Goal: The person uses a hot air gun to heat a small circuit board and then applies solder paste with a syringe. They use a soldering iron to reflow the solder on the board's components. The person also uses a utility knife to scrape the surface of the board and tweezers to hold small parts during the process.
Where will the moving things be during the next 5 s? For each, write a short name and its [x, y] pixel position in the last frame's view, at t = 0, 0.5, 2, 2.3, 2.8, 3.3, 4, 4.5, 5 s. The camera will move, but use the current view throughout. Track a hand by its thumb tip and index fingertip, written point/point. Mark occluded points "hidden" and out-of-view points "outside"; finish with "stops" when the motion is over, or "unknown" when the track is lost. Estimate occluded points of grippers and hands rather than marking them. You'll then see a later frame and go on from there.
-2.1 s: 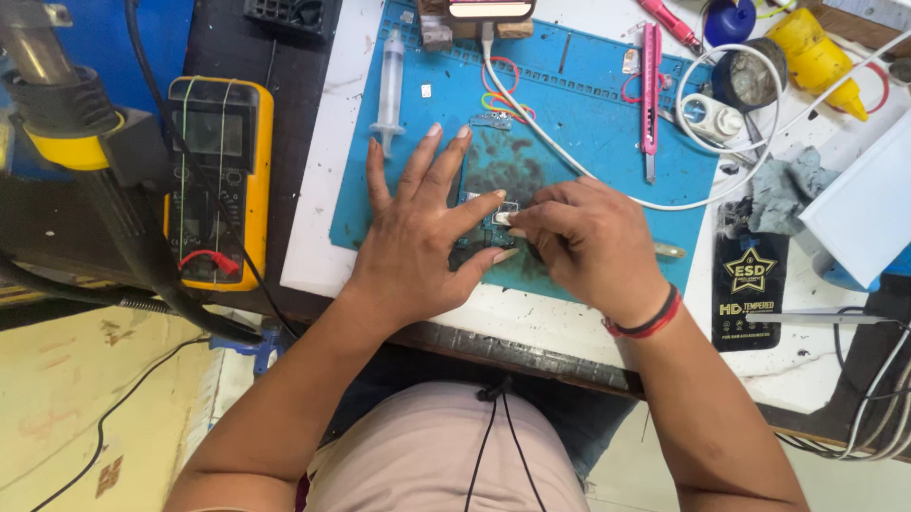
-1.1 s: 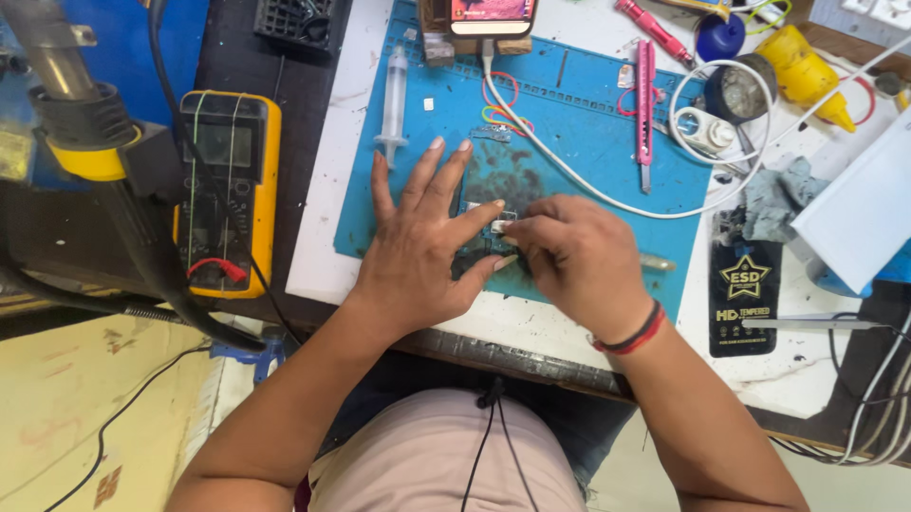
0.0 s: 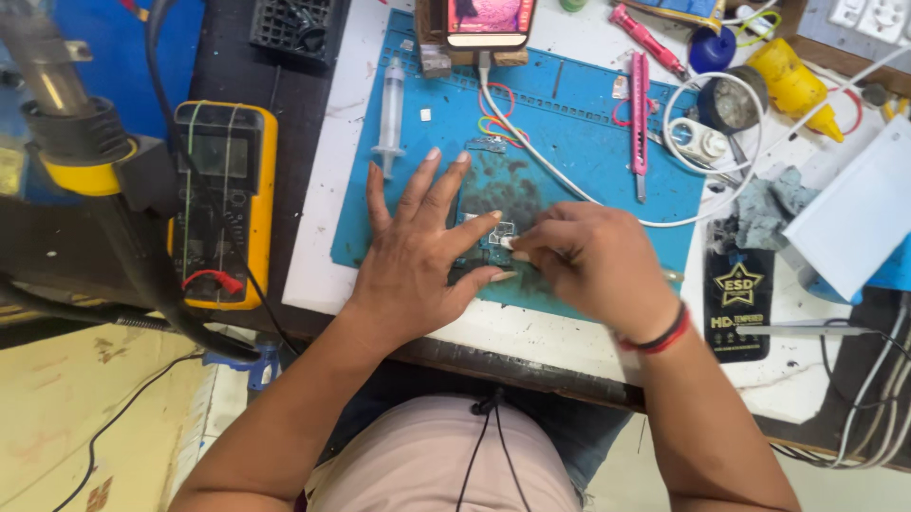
white toothbrush: [592, 260] [588, 262] [588, 271] [612, 243] [583, 265] [586, 274] [652, 241] stops
pink utility knife: [639, 122] [639, 122] [639, 122] [639, 122] [639, 122] [639, 122] [631, 121] [629, 100] [628, 145]
right hand: [536, 259]/[520, 249] [535, 261]/[518, 252] [527, 267]/[512, 257] [551, 222]/[549, 204] [534, 263]/[514, 249] [526, 272]/[516, 261] [628, 160]/[647, 156] [648, 153]/[661, 154] [670, 173]/[690, 162]

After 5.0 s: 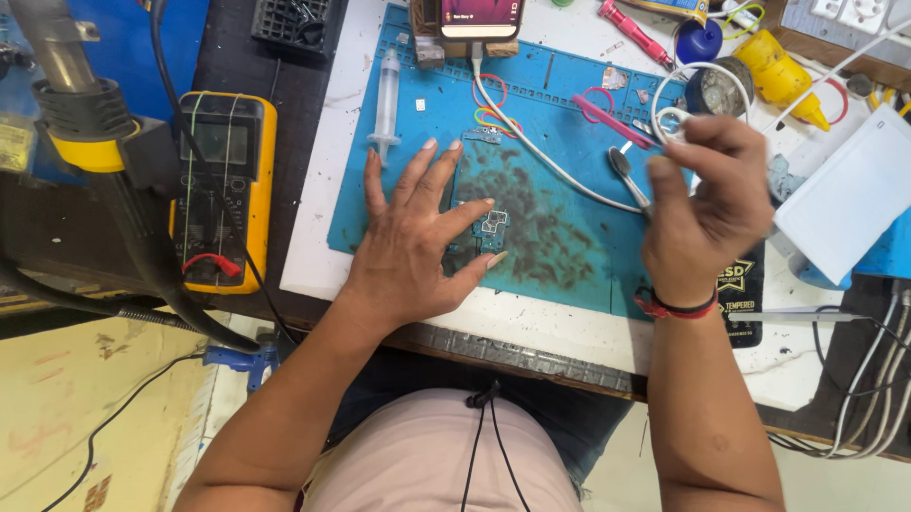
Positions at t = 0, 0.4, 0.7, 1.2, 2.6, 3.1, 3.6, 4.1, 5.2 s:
pink utility knife: [626, 129] [608, 201] [589, 225] [564, 241] stops
right hand: [666, 160]/[685, 148] [586, 209]/[599, 183] [546, 228]/[539, 201] [526, 236]/[516, 220] [531, 240]/[518, 222] stops

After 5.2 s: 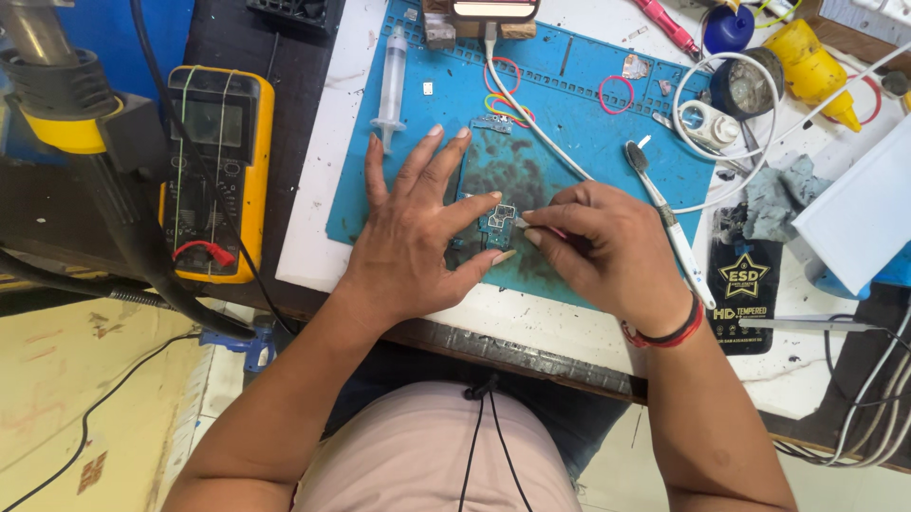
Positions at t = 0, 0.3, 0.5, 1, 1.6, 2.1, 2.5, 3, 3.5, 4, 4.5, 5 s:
pink utility knife: [578, 239] [569, 256] [570, 258] [590, 226] [576, 243] [571, 248] [572, 243] [573, 243] [573, 243] [572, 243] [570, 245] [568, 250]
left hand: [499, 262]/[495, 204] [499, 265]/[500, 232] [490, 259]/[480, 254] [464, 212]/[433, 231] [502, 263]/[498, 207] stops
right hand: [536, 240]/[530, 219] [519, 263]/[512, 244] [514, 268]/[509, 246] [553, 220]/[549, 196] [540, 243]/[532, 225] [538, 249]/[526, 235] [538, 241]/[528, 229] [535, 240]/[529, 229] [536, 237]/[530, 227] [535, 236]/[528, 228] [536, 243]/[524, 231] [536, 248]/[527, 236]

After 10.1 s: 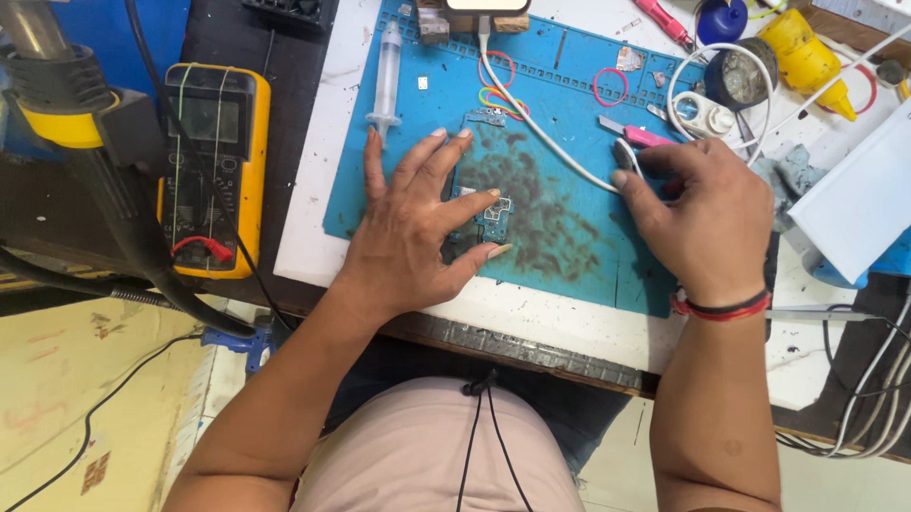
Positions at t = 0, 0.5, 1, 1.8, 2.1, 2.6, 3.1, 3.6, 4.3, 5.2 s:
white toothbrush: [663, 213] [603, 228] [595, 228] [600, 238] [615, 227] [621, 229] [706, 241] stops
pink utility knife: [663, 144] [667, 146] [667, 146] [667, 146] [667, 146] [667, 146] [673, 148] [675, 163] [673, 178] hidden
black and yellow hot air gun: [71, 137] [71, 137] [71, 137] [71, 137] [71, 137] [71, 137] [71, 137] [71, 137] [1, 286] [138, 311]
left hand: [497, 254]/[494, 202] [498, 256]/[491, 201] [499, 256]/[492, 203] [500, 255]/[493, 201] [502, 255]/[493, 203] [500, 257]/[495, 189] [78, 309]/[177, 274] [69, 244]/[157, 216] outside/[31, 207] [174, 420]/[158, 435]
right hand: [630, 169]/[649, 160] [538, 237]/[518, 214] [535, 235]/[515, 223] [540, 242]/[520, 230] [547, 225]/[541, 214] [568, 216]/[559, 208] [668, 156]/[671, 155] [642, 146]/[657, 151] [635, 158]/[648, 157] unknown

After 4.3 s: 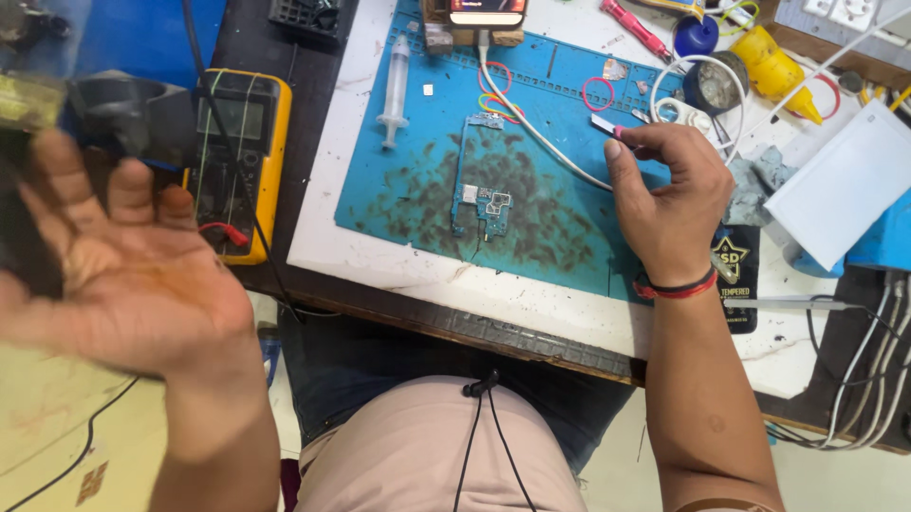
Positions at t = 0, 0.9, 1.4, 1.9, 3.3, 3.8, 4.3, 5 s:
pink utility knife: [648, 148] hidden hidden hidden [658, 184] [658, 184] [658, 184] [626, 132]
black and yellow hot air gun: [21, 235] [134, 304] [158, 318] [150, 293] outside outside [287, 400] [463, 134]
left hand: outside/[52, 170] [163, 421]/[145, 437] [171, 302]/[159, 300] [170, 271]/[144, 286] outside [215, 479]/[144, 407] [231, 453]/[242, 417] [541, 80]/[496, 106]

